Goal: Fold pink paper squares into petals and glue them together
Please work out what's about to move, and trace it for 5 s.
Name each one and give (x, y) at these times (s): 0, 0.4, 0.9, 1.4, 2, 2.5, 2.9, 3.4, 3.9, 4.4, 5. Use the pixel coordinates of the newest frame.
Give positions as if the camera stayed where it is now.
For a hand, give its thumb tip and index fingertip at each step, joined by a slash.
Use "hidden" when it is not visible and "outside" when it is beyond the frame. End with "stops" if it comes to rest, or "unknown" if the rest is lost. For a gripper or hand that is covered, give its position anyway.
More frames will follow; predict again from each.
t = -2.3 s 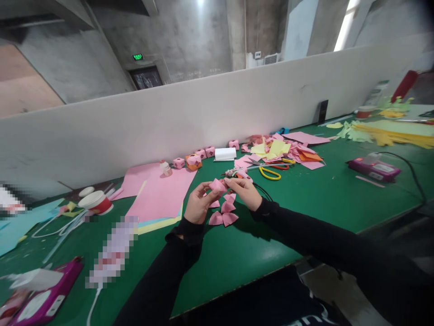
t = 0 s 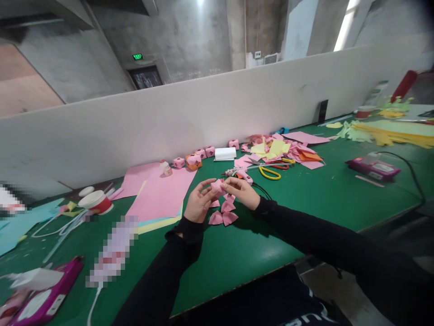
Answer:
right hand: (222, 185)/(224, 190) (222, 183)/(225, 188) (220, 190)/(224, 194) (221, 188)/(220, 182) (222, 189)/(217, 182) (220, 188)/(220, 186) (221, 188)/(222, 190) stops

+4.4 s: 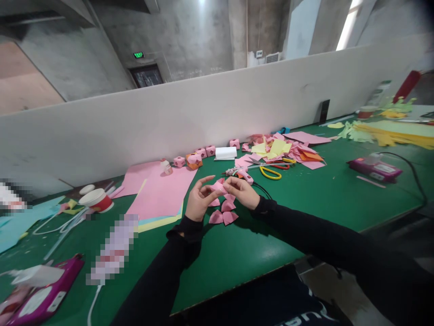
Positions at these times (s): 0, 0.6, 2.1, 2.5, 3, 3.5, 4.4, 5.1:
right hand: (223, 185)/(226, 190) (222, 187)/(224, 190) (223, 188)/(220, 181) (221, 189)/(219, 186) (221, 191)/(223, 193) (223, 188)/(225, 190) (223, 185)/(226, 192) (222, 187)/(226, 194)

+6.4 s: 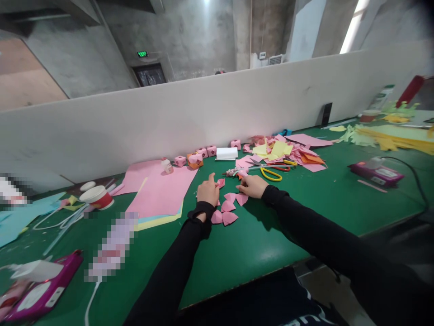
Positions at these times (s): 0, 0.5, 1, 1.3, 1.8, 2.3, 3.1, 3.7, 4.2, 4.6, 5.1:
pink folded paper petal: (231, 197) (231, 197) (230, 200) (230, 194) (230, 197) (226, 184) (225, 179) (225, 182) stops
left hand: (217, 187)/(215, 174) (215, 181)/(210, 171) (210, 181)/(203, 171) (214, 182)/(206, 174) (214, 183)/(207, 175) (218, 180)/(221, 176) (222, 183)/(216, 171) (222, 183)/(215, 171) (223, 184)/(216, 171) (218, 180)/(214, 172) (218, 180)/(213, 172)
right hand: (238, 187)/(243, 192) (231, 193)/(231, 190) (229, 200)/(227, 196) (227, 186)/(224, 182) (228, 200)/(228, 196) (225, 190)/(221, 173) (226, 187)/(224, 175) (225, 190)/(221, 176) (225, 190)/(221, 178) stops

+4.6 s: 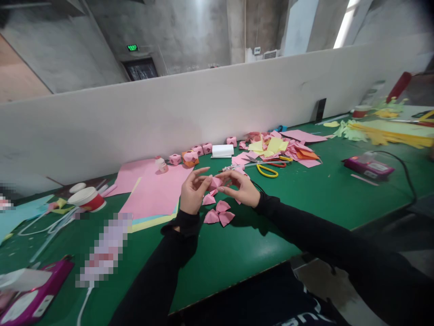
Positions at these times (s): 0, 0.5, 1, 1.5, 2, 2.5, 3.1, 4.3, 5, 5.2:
pink folded paper petal: (214, 184) (213, 184) (213, 183) (213, 189) (227, 193) stops
pink folded paper petal: (218, 182) (218, 182) (218, 182) (222, 176) (225, 173) (227, 169) (227, 168) (218, 179) (217, 183) (217, 183)
pink folded paper petal: hidden hidden hidden hidden (210, 185) (194, 191) (194, 191) hidden hidden hidden
left hand: (213, 178)/(209, 170) (213, 178)/(208, 170) (210, 175)/(209, 170) (216, 191)/(212, 183) (213, 186)/(208, 179) (222, 182)/(220, 172) (218, 181)/(222, 169) (211, 180)/(209, 174) (218, 187)/(212, 178) (216, 184)/(210, 177)
right hand: (219, 189)/(216, 178) (219, 188)/(216, 178) (218, 188)/(218, 179) (224, 177)/(223, 173) (227, 172)/(226, 171) (229, 169)/(229, 168) (230, 167)/(229, 167) (222, 181)/(216, 173) (219, 189)/(216, 181) (218, 191)/(217, 176)

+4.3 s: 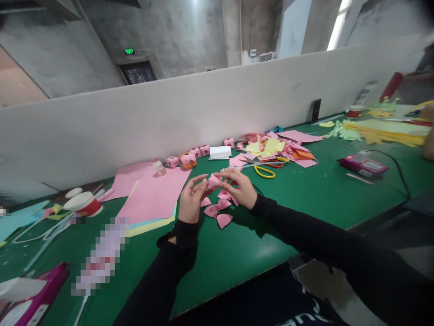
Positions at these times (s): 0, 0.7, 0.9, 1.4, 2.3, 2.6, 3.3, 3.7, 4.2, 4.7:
pink folded paper petal: (215, 181) (214, 185) (214, 185) (213, 182) (214, 184) (216, 187) (214, 183) (215, 185) (216, 187) (219, 192)
pink folded paper petal: (208, 185) (210, 186) (209, 185) (207, 182) (208, 184) (211, 187) (209, 183) (210, 186) (211, 188) (214, 193)
left hand: (208, 182)/(206, 176) (216, 189)/(210, 180) (213, 186)/(208, 179) (206, 182)/(204, 180) (214, 187)/(206, 176) (220, 192)/(207, 174) (213, 188)/(199, 170) (217, 190)/(202, 171) (217, 193)/(207, 173) (218, 197)/(215, 176)
right hand: (219, 183)/(214, 175) (217, 192)/(214, 183) (215, 193)/(214, 178) (216, 187)/(214, 175) (218, 182)/(213, 177) (217, 185)/(218, 186) (218, 185)/(220, 185) (219, 186)/(213, 180) (217, 188)/(214, 184) (216, 191)/(219, 189)

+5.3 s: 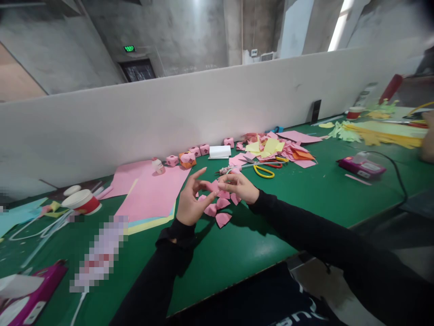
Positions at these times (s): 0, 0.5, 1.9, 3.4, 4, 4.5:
left hand: (217, 193)/(205, 169) (210, 184)/(202, 172) (219, 194)/(207, 168) (218, 192)/(204, 170) stops
right hand: (217, 185)/(220, 189) (220, 176)/(215, 181) (216, 187)/(220, 190) (216, 187)/(214, 180) (218, 184)/(218, 187) (220, 176)/(220, 182)

